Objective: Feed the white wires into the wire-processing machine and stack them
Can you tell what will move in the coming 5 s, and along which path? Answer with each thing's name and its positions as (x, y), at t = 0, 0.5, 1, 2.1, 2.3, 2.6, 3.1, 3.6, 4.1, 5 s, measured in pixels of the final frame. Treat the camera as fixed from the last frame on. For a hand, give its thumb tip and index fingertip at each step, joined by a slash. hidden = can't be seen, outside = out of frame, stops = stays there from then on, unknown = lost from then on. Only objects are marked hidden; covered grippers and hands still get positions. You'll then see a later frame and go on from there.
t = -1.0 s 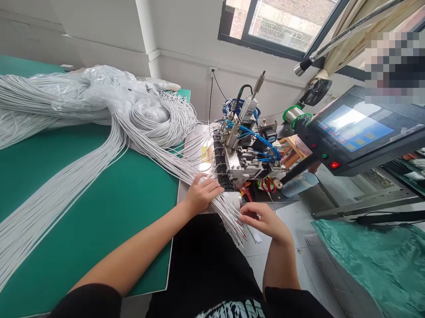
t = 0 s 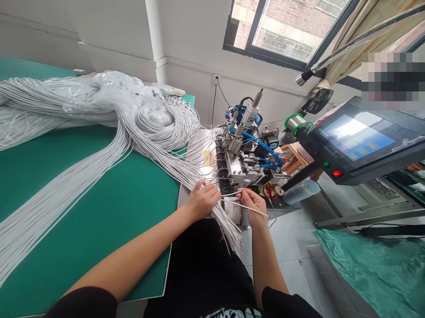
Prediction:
single white wire: (242, 206) (241, 205) (238, 203) (240, 220) (241, 219) (239, 200) (236, 196) (235, 195) (228, 190) (224, 180)
left hand: (216, 193)/(215, 199) (215, 193)/(221, 193) (212, 193)/(220, 192) (220, 199)/(228, 199) (221, 199)/(226, 198) (221, 201)/(231, 199) (223, 198)/(225, 196) (217, 195)/(225, 194) (216, 193)/(219, 193) (210, 191)/(218, 191)
right hand: (243, 191)/(238, 190) (239, 190)/(239, 193) (237, 189)/(239, 194) (233, 214)/(228, 208) (230, 212)/(224, 206) (242, 203)/(240, 199) (251, 196)/(249, 193) (248, 192)/(244, 192) (240, 190)/(238, 193) (246, 194)/(245, 200)

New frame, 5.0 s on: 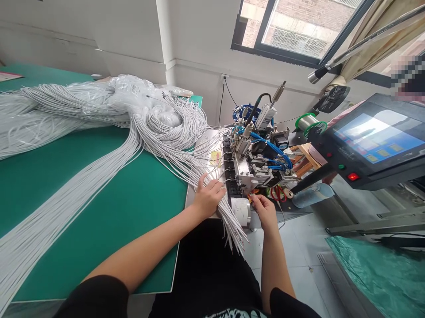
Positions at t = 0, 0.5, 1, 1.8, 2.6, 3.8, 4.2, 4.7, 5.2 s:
single white wire: hidden (237, 201) (244, 201) (238, 196) (235, 191) hidden hidden hidden hidden
left hand: (218, 192)/(225, 192) (229, 203)/(234, 204) (231, 203)/(236, 199) (225, 195)/(224, 200) (221, 191)/(226, 193) (224, 196)/(228, 196) (228, 195)/(231, 195) (229, 193)/(226, 197) (225, 192)/(232, 193)
right hand: (254, 196)/(252, 202) (242, 215)/(236, 206) (249, 204)/(246, 203) (255, 195)/(249, 194) (245, 191)/(246, 196) (241, 209)/(237, 204) (240, 198)/(236, 198) (245, 195)/(239, 194) (247, 193)/(245, 195)

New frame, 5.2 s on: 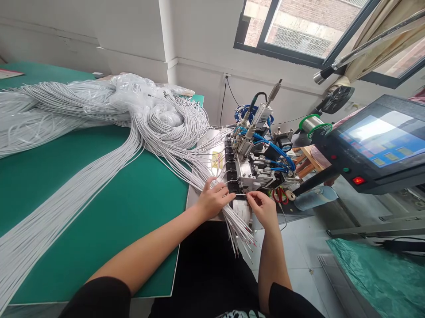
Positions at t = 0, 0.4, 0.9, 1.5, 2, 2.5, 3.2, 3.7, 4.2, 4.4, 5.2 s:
bundle of white wires: (193, 176) (193, 177) (194, 177) (193, 175) (192, 177) (190, 175) (191, 175) (192, 172) (192, 176) (192, 175) (211, 185)
left hand: (226, 194)/(233, 195) (227, 192)/(234, 192) (226, 192)/(234, 192) (221, 196)/(231, 197) (218, 198)/(231, 199) (217, 199)/(231, 199) (221, 196)/(234, 194) (221, 196)/(232, 194) (218, 197)/(230, 192) (224, 198)/(231, 194) (217, 187)/(225, 173)
right hand: (248, 196)/(247, 198) (248, 192)/(247, 196) (247, 191)/(248, 197) (284, 185)/(283, 184) (343, 158)/(358, 154) (336, 155)/(342, 150) (334, 152)/(355, 143) (296, 197)/(289, 186) (267, 222)/(258, 208) (247, 217)/(238, 206) (219, 217)/(216, 212)

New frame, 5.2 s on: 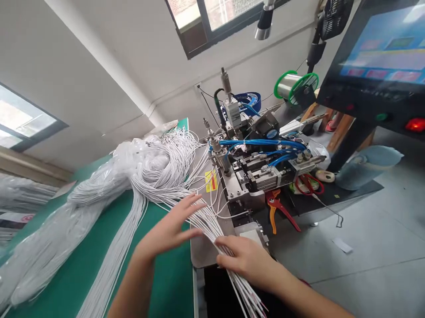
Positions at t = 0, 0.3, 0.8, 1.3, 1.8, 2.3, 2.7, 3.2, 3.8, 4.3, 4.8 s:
bundle of white wires: (203, 221) (201, 220) (201, 220) (203, 219) (201, 217) (188, 227) (183, 228) (185, 234) (183, 221) (184, 226) (181, 227)
single white wire: hidden (201, 166) (204, 162) (191, 161) (162, 169) (156, 160) (132, 141) hidden hidden hidden hidden
single white wire: hidden hidden hidden hidden hidden hidden hidden hidden (226, 221) (237, 218) (238, 218)
left hand: (203, 226)/(208, 204) (199, 169)/(200, 168) (205, 165)/(203, 167) (194, 161)/(193, 164) (171, 170)/(173, 174) (164, 157)/(165, 163) (146, 135)/(149, 140) (193, 177)/(192, 179) (220, 219)/(228, 215) (230, 218)/(232, 218) (230, 215)/(235, 210)
right hand: (222, 260)/(218, 253) (223, 261)/(223, 261) (220, 264)/(224, 262) (222, 263)/(224, 262) (217, 272)/(219, 262) outside/(211, 294) (207, 316)/(210, 298) outside/(204, 300) (207, 305)/(204, 298) (235, 276)/(210, 276) (246, 222)/(248, 220)

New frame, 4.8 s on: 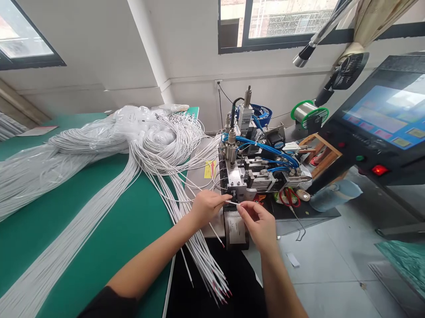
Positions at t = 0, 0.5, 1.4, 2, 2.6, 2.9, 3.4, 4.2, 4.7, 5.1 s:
single white wire: (232, 203) (230, 194) (232, 203) (235, 203) (237, 204) (237, 203) (228, 202) hidden hidden hidden
single white wire: (215, 232) (215, 232) (215, 232) (215, 232) (215, 232) (215, 232) (215, 232) (219, 229) (229, 205) (227, 203)
left hand: (226, 199)/(230, 197) (221, 198)/(224, 193) (219, 202)/(225, 204) (220, 201)/(229, 203) (222, 204)/(238, 202) (224, 205)/(239, 202) (218, 201)/(224, 204) stops
right hand: (240, 207)/(240, 207) (239, 196)/(238, 195) (242, 201)/(239, 201) (242, 201)/(243, 206) (241, 201)/(244, 206) (241, 200)/(243, 206) (246, 222)/(246, 224) (229, 233)/(231, 241) (241, 204)/(244, 209) (237, 197)/(239, 203)

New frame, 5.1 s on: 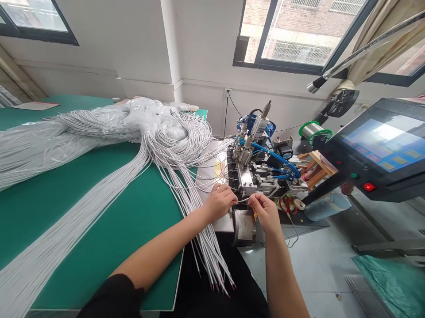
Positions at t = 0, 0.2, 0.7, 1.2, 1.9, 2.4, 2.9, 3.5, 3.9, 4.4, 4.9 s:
bundle of white wires: (187, 197) (187, 197) (187, 197) (187, 197) (187, 197) (186, 190) (199, 201) (207, 195) (207, 196) (209, 197) (211, 198)
left hand: (237, 200)/(234, 201) (236, 200)/(235, 201) (231, 202)/(243, 202) (231, 202)/(244, 202) (227, 197)/(236, 191) (229, 200)/(239, 202) (159, 237)/(162, 223) (166, 239)/(154, 218) (167, 239)/(153, 218) (166, 239)/(155, 218) (168, 241)/(160, 221)
right hand: (251, 197)/(249, 203) (250, 197)/(248, 202) (249, 202)/(252, 208) (250, 202)/(250, 208) (229, 247)/(225, 252) (200, 244)/(193, 248) (214, 240)/(215, 240) (230, 230)/(230, 227) (232, 231)/(231, 228) (234, 231)/(234, 228) (235, 228)/(234, 228)

